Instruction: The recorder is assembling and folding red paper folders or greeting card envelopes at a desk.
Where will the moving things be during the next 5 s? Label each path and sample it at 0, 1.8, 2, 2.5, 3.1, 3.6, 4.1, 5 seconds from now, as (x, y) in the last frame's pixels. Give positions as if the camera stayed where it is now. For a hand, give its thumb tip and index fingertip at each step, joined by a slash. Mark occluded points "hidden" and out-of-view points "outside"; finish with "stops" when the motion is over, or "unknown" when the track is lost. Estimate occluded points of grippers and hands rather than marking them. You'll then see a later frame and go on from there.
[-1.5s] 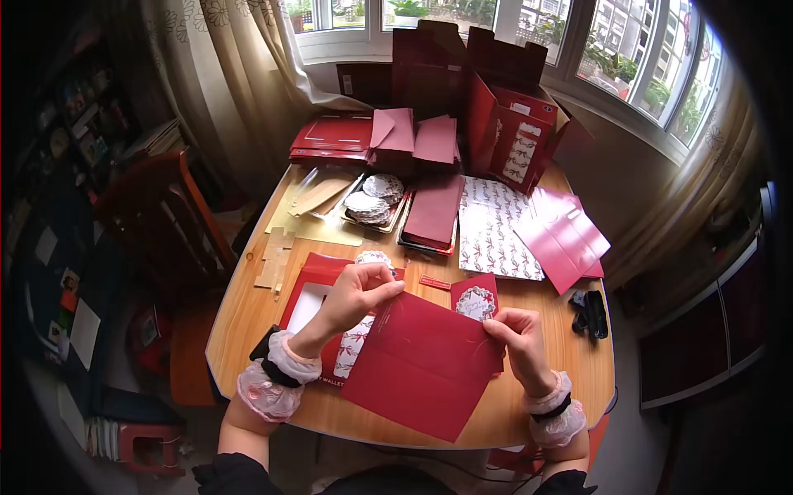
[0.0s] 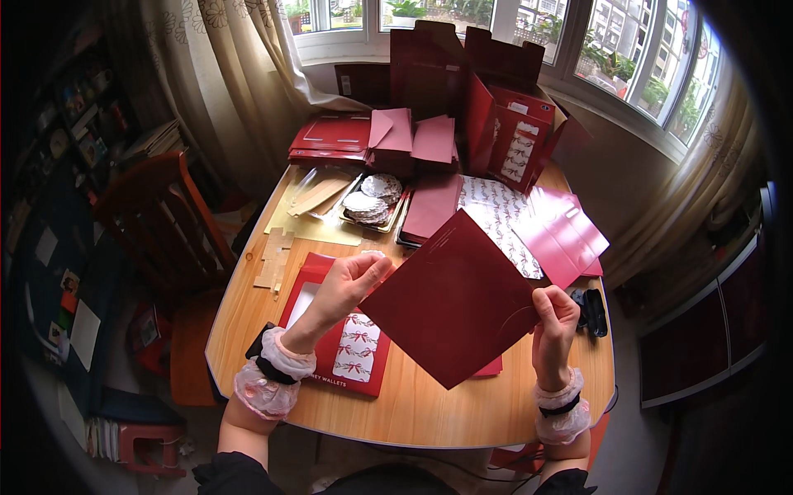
plain red tri-fold card with white inside: (454, 298) (466, 293) (471, 286) (454, 313) (451, 322) (454, 343) (456, 337) (449, 366)
left hand: (385, 259)/(396, 270) (399, 309)/(419, 292) (394, 288)/(413, 259) (416, 315)/(428, 300) (411, 315)/(421, 311) (401, 309)/(425, 302) (399, 305)/(415, 310) (436, 343)/(442, 322)
right hand: (537, 290)/(532, 304) (503, 308)/(501, 287) (507, 306)/(508, 287) (495, 325)/(492, 315) (498, 326)/(493, 315) (502, 325)/(493, 314) (502, 322)/(489, 314) (469, 344)/(473, 333)

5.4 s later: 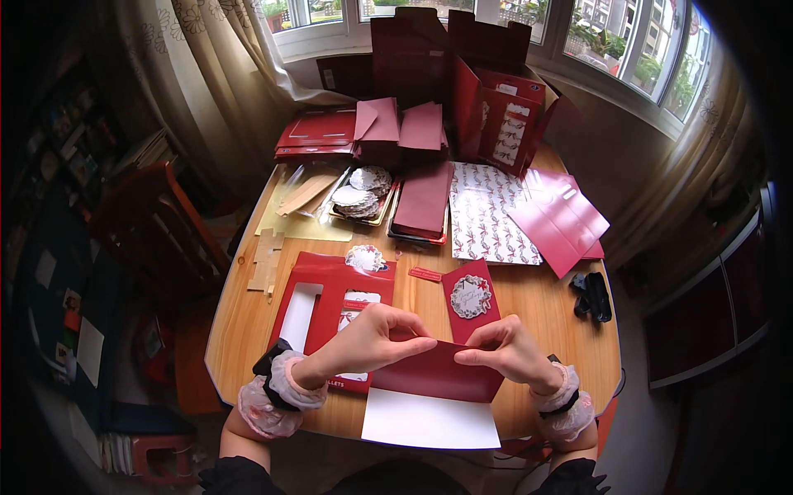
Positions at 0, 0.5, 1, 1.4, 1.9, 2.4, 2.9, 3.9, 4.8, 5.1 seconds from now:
plain red tri-fold card with white inside: (436, 389) (437, 416) (417, 386) (420, 381) (424, 372) (426, 371) (427, 360) hidden (429, 352) (431, 346)
left hand: (432, 345)/(428, 346) (439, 369)/(436, 367) (411, 338)/(407, 342) (401, 333)/(401, 333) (395, 324)/(402, 324) (395, 323)/(413, 323) (389, 308)/(400, 309) (386, 300)/(403, 299) (385, 297)/(402, 296) (387, 293)/(408, 288)
right hand: (460, 357)/(463, 360) (450, 374)/(451, 377) (460, 351)/(459, 356) (465, 341)/(464, 347) (475, 333)/(466, 333) (475, 330)/(468, 333) (483, 318)/(479, 323) unknown

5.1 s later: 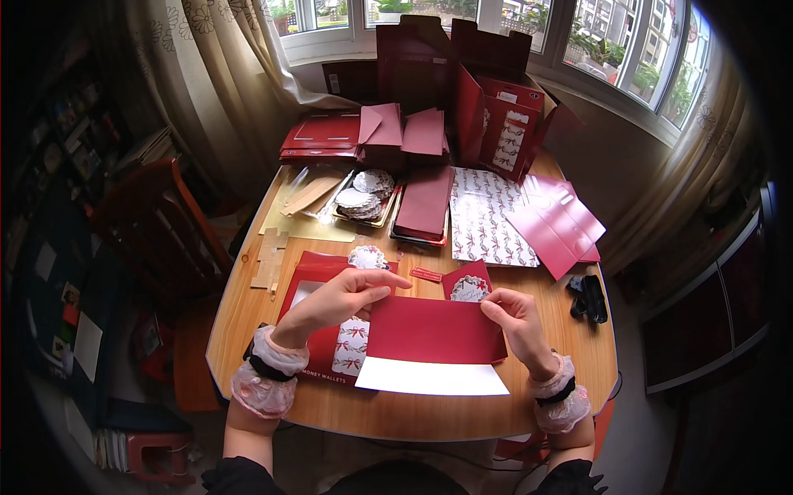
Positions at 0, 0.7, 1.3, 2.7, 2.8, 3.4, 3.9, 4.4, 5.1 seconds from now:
left hand: (389, 291)/(409, 287) (372, 311)/(401, 285) (390, 318)/(409, 297) (390, 313)/(404, 298) (390, 313)/(403, 297) (390, 314)/(403, 297) (389, 314)/(403, 300) (389, 313)/(403, 302) (387, 308)/(398, 296)
right hand: (484, 305)/(480, 312) (489, 298)/(484, 305) (488, 301)/(482, 306) (485, 302)/(481, 298) (485, 301)/(480, 298) (484, 302)/(479, 299) (484, 302)/(479, 299) (484, 302)/(479, 299) (504, 290)/(490, 284)

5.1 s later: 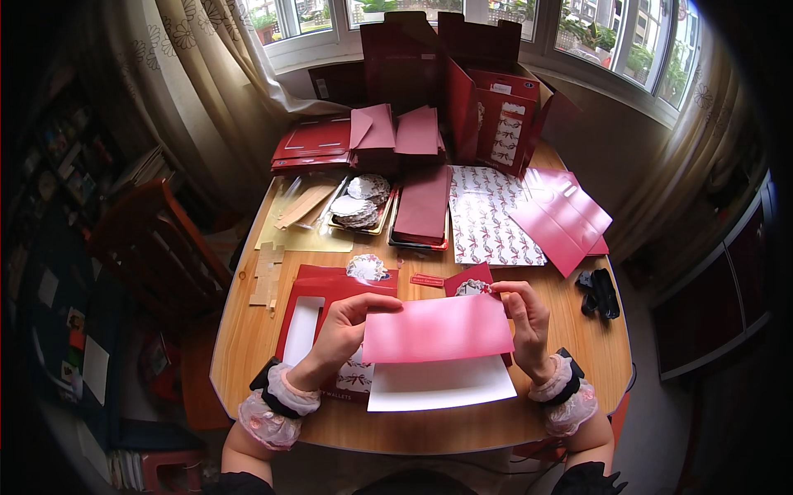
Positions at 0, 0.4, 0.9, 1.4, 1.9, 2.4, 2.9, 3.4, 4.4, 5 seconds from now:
plain red tri-fold card with white inside: (439, 350) (434, 358) (430, 355) (425, 351) (427, 345) (426, 346) (426, 342) (431, 348) (430, 339) (413, 301)
left hand: (389, 320)/(400, 306) (394, 327)/(403, 304) (389, 315)/(398, 298) (382, 304)/(393, 295) (382, 304)/(392, 297) (379, 305)/(389, 304) (379, 303)/(388, 303) (383, 311)/(393, 309) (381, 309)/(393, 304) (363, 292)/(375, 287)
right hand: (510, 293)/(495, 288) (501, 299)/(491, 291) (503, 297)/(493, 289) (499, 304)/(489, 294) (497, 304)/(490, 293) (494, 306)/(490, 294) (490, 302)/(488, 289) (492, 300)/(490, 286) (490, 302)/(487, 293) (513, 317)/(496, 302)

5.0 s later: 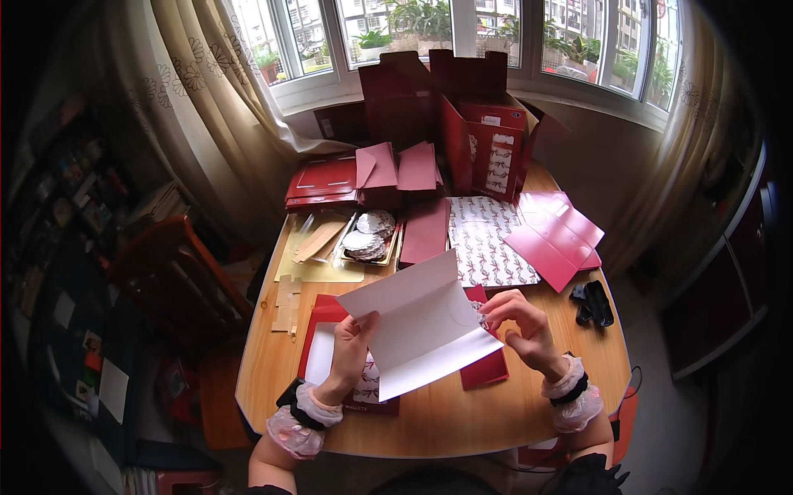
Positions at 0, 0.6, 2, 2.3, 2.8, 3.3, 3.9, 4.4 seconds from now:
plain red tri-fold card with white inside: (419, 322) (434, 323) (461, 362) (457, 388) (448, 383) (446, 382) (451, 375) (462, 368)
left hand: (375, 316)/(385, 312) (380, 325)/(400, 321) (403, 369)/(425, 359) (423, 401)/(444, 385) (428, 400)/(452, 369) (433, 385)/(451, 353) (438, 393)/(450, 344) (434, 382)/(448, 345)
right hand: (508, 331)/(491, 319) (482, 329)/(487, 318) (497, 331)/(487, 334) (495, 355)/(477, 361) (467, 356)/(460, 343) (459, 360)/(463, 338) (465, 351)/(468, 344) (470, 362)/(465, 355)

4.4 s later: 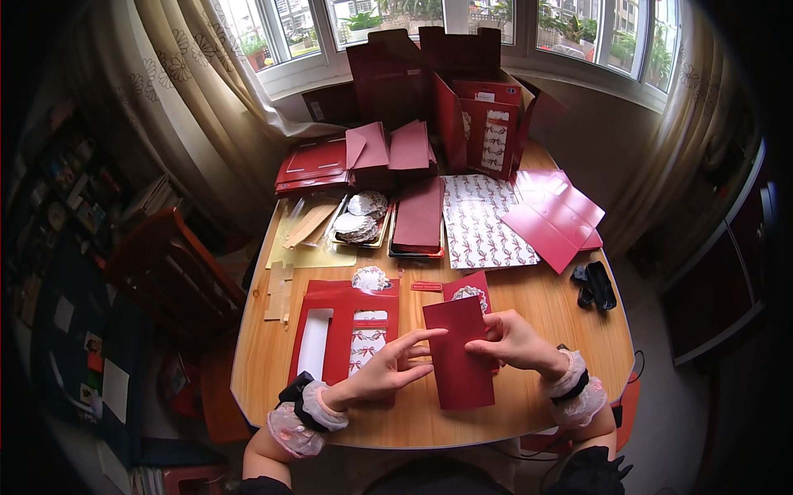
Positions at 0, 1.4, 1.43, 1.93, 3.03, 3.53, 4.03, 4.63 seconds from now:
plain red tri-fold card with white inside: (460, 354) (498, 285) (495, 291) (489, 316) (456, 342) (448, 357) (443, 354) (439, 341)
folded red card with white wreath decoration: (470, 297) (470, 297) (470, 297) (470, 297) (404, 329) (392, 364) (406, 391) (396, 372)
left hand: (431, 370)/(445, 331) (408, 339)/(421, 332) (408, 340)/(421, 332) (407, 339)/(420, 331) (412, 338)/(422, 322) (400, 344)/(419, 308) (422, 350)/(441, 330) (425, 361)/(438, 349)
right hand: (468, 348)/(463, 341) (520, 270)/(511, 264) (515, 275)/(506, 267) (498, 299)/(491, 295) (471, 336)/(458, 316) (461, 342)/(441, 334) (452, 342)/(438, 325) (456, 330)/(447, 310)

